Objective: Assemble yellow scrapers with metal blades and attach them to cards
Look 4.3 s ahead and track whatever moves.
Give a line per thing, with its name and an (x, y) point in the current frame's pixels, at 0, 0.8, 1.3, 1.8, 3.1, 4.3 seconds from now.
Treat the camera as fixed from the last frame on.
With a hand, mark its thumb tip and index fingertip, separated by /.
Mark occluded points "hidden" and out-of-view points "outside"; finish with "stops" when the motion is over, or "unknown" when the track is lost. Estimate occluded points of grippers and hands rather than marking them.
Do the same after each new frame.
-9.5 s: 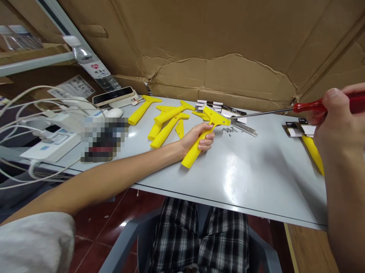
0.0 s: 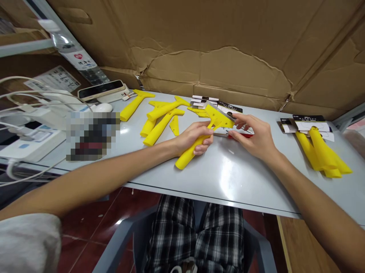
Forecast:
yellow scraper with metal blade: (204, 136) (205, 136) (204, 135) (203, 133) (203, 136) (197, 128)
red-handled screwdriver: (234, 136) (234, 136) (234, 136) (234, 136) (234, 136) (294, 100)
left hand: (216, 133)/(209, 131) (216, 133)/(213, 133) (215, 131)/(210, 131) (215, 129)/(209, 129) (215, 131)/(213, 130) (207, 120)/(202, 122)
right hand: (232, 132)/(232, 116) (231, 130)/(230, 122) (236, 132)/(232, 132) (229, 133)/(225, 136) (222, 123)/(226, 122) (310, 95)/(338, 84)

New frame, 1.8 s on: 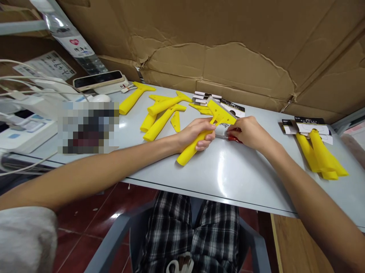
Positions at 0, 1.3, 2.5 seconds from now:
yellow scraper with metal blade: (206, 131) (206, 134) (200, 126)
red-handled screwdriver: (232, 138) (232, 138) (300, 102)
left hand: (218, 128)/(213, 128) (219, 130)/(216, 129) (210, 118)/(205, 120)
right hand: (231, 132)/(227, 135) (226, 122)/(229, 121) (317, 98)/(345, 88)

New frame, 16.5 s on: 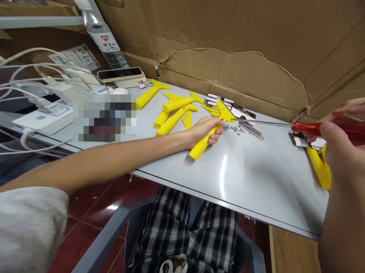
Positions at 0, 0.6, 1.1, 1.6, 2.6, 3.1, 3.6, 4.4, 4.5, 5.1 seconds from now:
yellow scraper with metal blade: (212, 130) (213, 132) (212, 131) (214, 129) (215, 128) (223, 147) (224, 138) (223, 119) (225, 122) (227, 131)
red-handled screwdriver: hidden (301, 124) (297, 123) (293, 114) (267, 128) (267, 129) (266, 129) (275, 133) (272, 132) (265, 131)
left hand: (226, 125)/(218, 124) (226, 126)/(220, 124) (225, 125)/(218, 124) (228, 121)/(220, 122) (231, 122)/(221, 127) (244, 149)/(232, 153) (243, 140)/(224, 148) (238, 116)/(223, 119) (240, 117)/(226, 119) (240, 126)/(230, 132)

